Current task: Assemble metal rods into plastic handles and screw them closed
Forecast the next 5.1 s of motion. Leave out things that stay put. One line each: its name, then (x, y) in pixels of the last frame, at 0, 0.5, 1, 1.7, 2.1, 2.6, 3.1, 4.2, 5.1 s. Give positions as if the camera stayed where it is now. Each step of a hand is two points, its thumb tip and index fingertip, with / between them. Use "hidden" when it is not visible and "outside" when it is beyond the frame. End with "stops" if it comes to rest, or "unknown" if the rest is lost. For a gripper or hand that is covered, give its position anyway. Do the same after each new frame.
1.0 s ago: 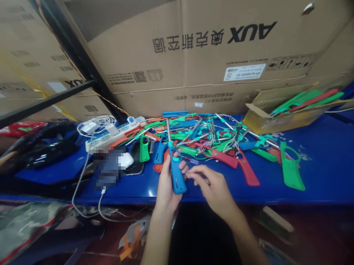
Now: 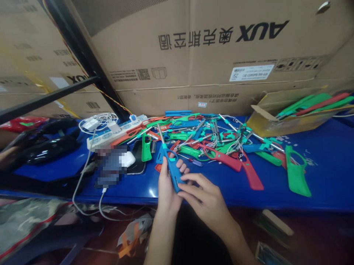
blue lighter with metal rod: (172, 166) (174, 163) (172, 164) (173, 162) (175, 161) (175, 161) (174, 161) (176, 160) (179, 161)
screwdriver with purple handle: (192, 161) (192, 161) (194, 165) (204, 175) (207, 175) (207, 175) (208, 176) (207, 181) (210, 175)
left hand: (168, 154)/(174, 159) (170, 155)/(183, 154) (167, 155)/(179, 153) (170, 154)/(180, 155) (171, 154)/(182, 154) (172, 154)/(183, 154) (172, 153)/(182, 154) (174, 152)/(184, 156) (177, 151)/(184, 158)
right hand: (183, 191)/(177, 188) (186, 187)/(181, 176) (196, 167)/(198, 165) (225, 163)/(216, 168) (226, 162)/(217, 169) (226, 162)/(217, 168) (227, 162)/(217, 167) (213, 181)/(211, 171) (223, 173)/(223, 157)

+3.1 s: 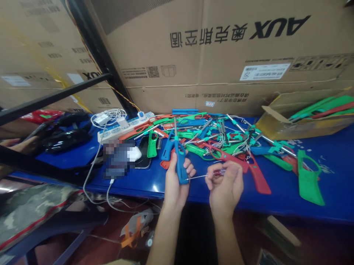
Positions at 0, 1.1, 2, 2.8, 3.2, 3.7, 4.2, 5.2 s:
right hand: (233, 161)/(223, 167) (218, 180)/(217, 170) (228, 172)/(230, 157) (223, 176)/(225, 168) (221, 173)/(224, 165) (230, 173)/(228, 159) (235, 176)/(218, 170) (220, 172)/(216, 166)

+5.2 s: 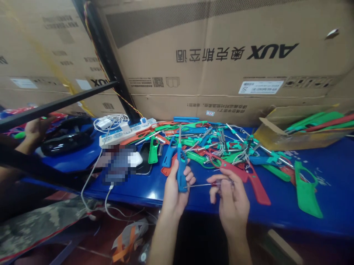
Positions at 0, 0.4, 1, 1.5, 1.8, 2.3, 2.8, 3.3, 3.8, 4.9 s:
right hand: (221, 181)/(216, 174) (232, 179)/(229, 177) (228, 179)/(225, 180) (226, 185)/(227, 172) (232, 185)/(228, 170) (223, 183)/(224, 175) (226, 183)/(223, 174) (226, 184)/(227, 168) (223, 184)/(225, 173) (224, 184)/(223, 171)

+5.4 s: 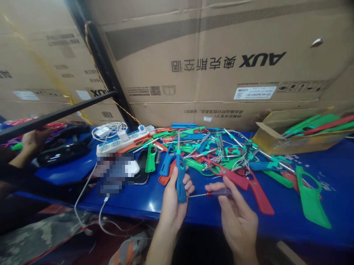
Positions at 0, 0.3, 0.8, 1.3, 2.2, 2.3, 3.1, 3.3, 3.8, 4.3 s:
blue lighter with metal rod: (180, 173) (181, 174) (181, 174) (181, 174) (180, 173) (180, 173) (179, 173) (181, 173) (175, 169) (171, 166)
screwdriver with purple handle: (210, 194) (210, 194) (210, 195) (209, 193) (209, 194) (210, 195) (211, 197) (212, 199) (213, 197) (222, 187)
left hand: (179, 163)/(189, 167) (180, 163)/(189, 168) (180, 163)/(189, 167) (179, 162)/(188, 168) (180, 163)/(187, 168) (180, 163)/(188, 168) (178, 164)/(188, 167) (179, 164)/(189, 167) (175, 167)/(182, 179) (175, 171)/(179, 173)
right hand: (217, 197)/(221, 181) (217, 195)/(221, 183) (220, 195)/(218, 183) (221, 192)/(219, 177) (220, 197)/(218, 183) (218, 198)/(220, 185) (219, 198)/(222, 189) (218, 199)/(225, 194) (219, 189)/(228, 192) (229, 188)/(229, 185)

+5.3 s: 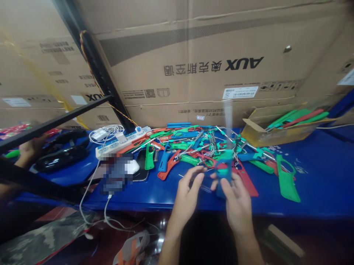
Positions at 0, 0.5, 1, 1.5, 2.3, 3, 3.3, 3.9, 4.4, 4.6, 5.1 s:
blue lighter with metal rod: (226, 166) (212, 175) (210, 171) (250, 170) (222, 169) (219, 169) (218, 169) (233, 163) (304, 117) (289, 120) (304, 115)
left hand: (203, 173)/(205, 167) (207, 178)/(214, 178) (207, 177)/(213, 182) (211, 180)/(216, 181) (211, 180)/(218, 180) (211, 180)/(219, 181) (211, 180)/(218, 182) (204, 176)/(210, 178) (201, 174)/(199, 168) (212, 180)/(207, 161) (185, 148)/(184, 140)
right hand: (222, 179)/(217, 175) (211, 178)/(209, 188) (207, 175)/(208, 185) (244, 167)/(237, 188) (219, 170)/(216, 180) (216, 169)/(215, 179) (214, 170)/(214, 181) (231, 169)/(231, 172) outside/(337, 64) (326, 71)/(304, 84) (187, 162)/(186, 161)

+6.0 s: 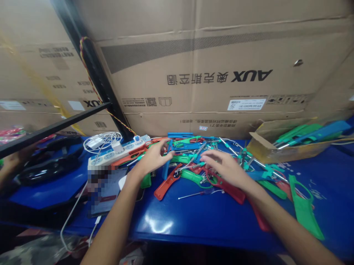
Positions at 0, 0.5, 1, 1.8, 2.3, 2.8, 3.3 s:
blue plastic handle shell: (167, 163) (194, 186) (198, 202) stops
small igniter with wires: hidden hidden hidden (181, 165) (183, 166) (189, 171) (177, 155)
left hand: (174, 151)/(172, 140) (186, 150)/(190, 145) (192, 161)/(189, 166) (188, 148)/(184, 158) (188, 148)/(184, 158) (196, 160)/(193, 164) (180, 143)/(179, 151)
right hand: (201, 157)/(199, 160) (197, 190)/(193, 183) (196, 180)/(194, 177) (200, 162)/(192, 160) (197, 164)/(192, 166) (191, 167)/(193, 173) (196, 172)/(195, 171)

